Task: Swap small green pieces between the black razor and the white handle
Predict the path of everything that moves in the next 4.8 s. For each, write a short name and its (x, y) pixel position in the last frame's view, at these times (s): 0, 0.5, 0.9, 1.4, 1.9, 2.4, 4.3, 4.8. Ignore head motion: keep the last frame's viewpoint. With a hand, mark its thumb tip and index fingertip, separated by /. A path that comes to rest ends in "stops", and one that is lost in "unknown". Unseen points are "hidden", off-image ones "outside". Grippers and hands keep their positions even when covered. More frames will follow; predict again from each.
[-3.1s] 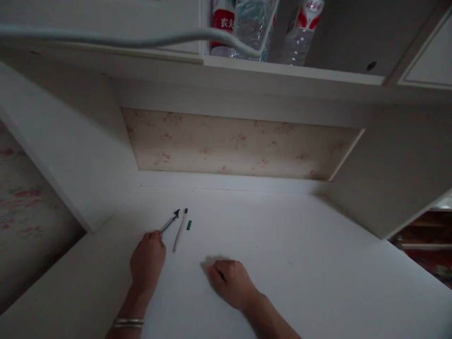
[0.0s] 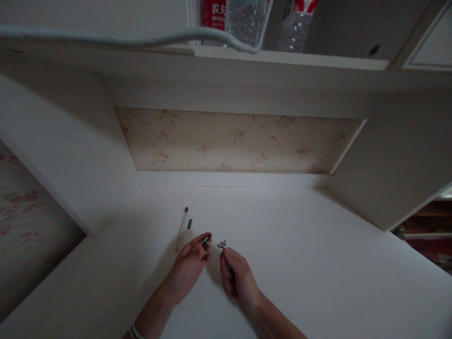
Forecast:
black and silver razor handle: (227, 261) (246, 235) (245, 233) (249, 233) (248, 233) (245, 237) stops
white toothbrush: (181, 230) (181, 230) (181, 230) (181, 230) (181, 230) (181, 230) (180, 223) (207, 222)
green razor cartridge: (206, 241) (210, 241) (215, 246) (215, 246) (215, 247) (217, 251) (209, 237) (205, 232)
left hand: (201, 246)/(208, 235) (213, 247)/(211, 234) (220, 252)/(213, 238) (220, 254)/(212, 240) (219, 254)/(212, 241) (222, 260)/(217, 245) (202, 241)/(203, 236) (200, 241)/(203, 234)
right hand: (225, 248)/(225, 266) (243, 236)/(242, 228) (244, 234)/(242, 233) (248, 233)/(245, 230) (247, 232)/(245, 233) (225, 244)/(222, 252) (172, 231)/(173, 224) (208, 242)/(206, 226)

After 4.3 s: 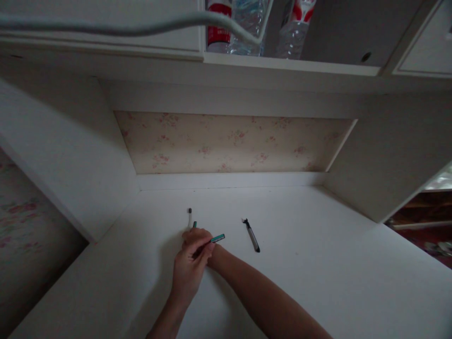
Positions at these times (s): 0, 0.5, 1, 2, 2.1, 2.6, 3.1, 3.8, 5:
white toothbrush: (189, 226) (218, 223) (233, 243) (228, 254) (225, 258) (229, 254) stops
right hand: (179, 234)/(179, 227) (216, 243)/(213, 227) (237, 247)/(227, 252) (228, 256)/(223, 264) (227, 256)/(223, 268) (229, 253)/(226, 266) stops

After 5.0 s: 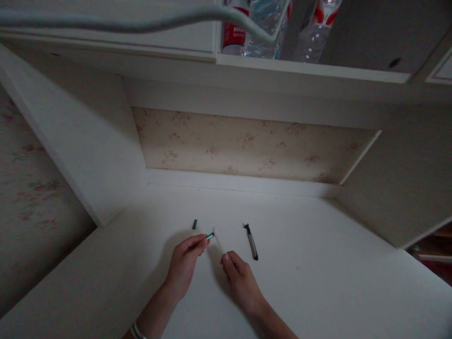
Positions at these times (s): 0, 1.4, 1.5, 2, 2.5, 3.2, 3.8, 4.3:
white toothbrush: (225, 256) (223, 261) (223, 259) (222, 261) (220, 263) (229, 256) stops

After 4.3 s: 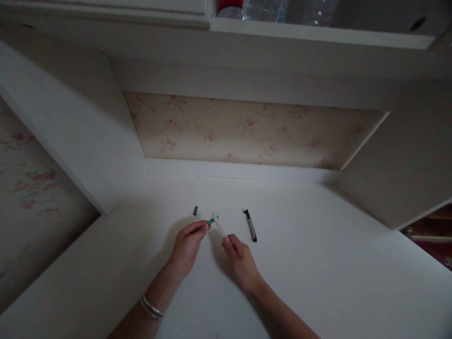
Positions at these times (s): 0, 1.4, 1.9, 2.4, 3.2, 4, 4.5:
white toothbrush: (226, 239) (221, 242) (219, 245) (219, 248) (225, 241) (224, 241) (219, 246)
right hand: (224, 239)/(223, 252) (222, 242)/(221, 254) (220, 244)/(220, 257) (219, 246)/(221, 259) (225, 241)/(223, 253) (224, 242)/(222, 253) (218, 246)/(219, 259)

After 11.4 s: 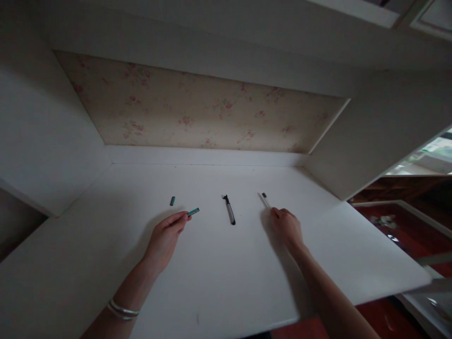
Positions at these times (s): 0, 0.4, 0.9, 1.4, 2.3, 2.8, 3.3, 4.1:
black and silver razor handle: (230, 210) (230, 210) (230, 210) (230, 210) (230, 210) (230, 210) (228, 207) (244, 210)
green razor cartridge: (194, 212) (196, 215) (204, 225) (206, 228) (279, 205) stops
green razor cartridge: (172, 201) (172, 201) (172, 201) (172, 201) (172, 201) (172, 200) (172, 200) (192, 211)
left hand: (188, 218)/(187, 213) (191, 219)/(191, 214) (199, 226)/(202, 223) (203, 229)/(206, 225) (199, 227)/(203, 224) (186, 207)/(189, 204) (175, 206)/(177, 197) (187, 213)/(192, 209)
right hand: (273, 210)/(270, 213) (269, 207)/(270, 207) (208, 232)/(205, 224) (210, 232)/(209, 228) (279, 206)/(282, 209) (255, 204)/(255, 205) (227, 206)/(226, 205) (242, 201)/(240, 195)

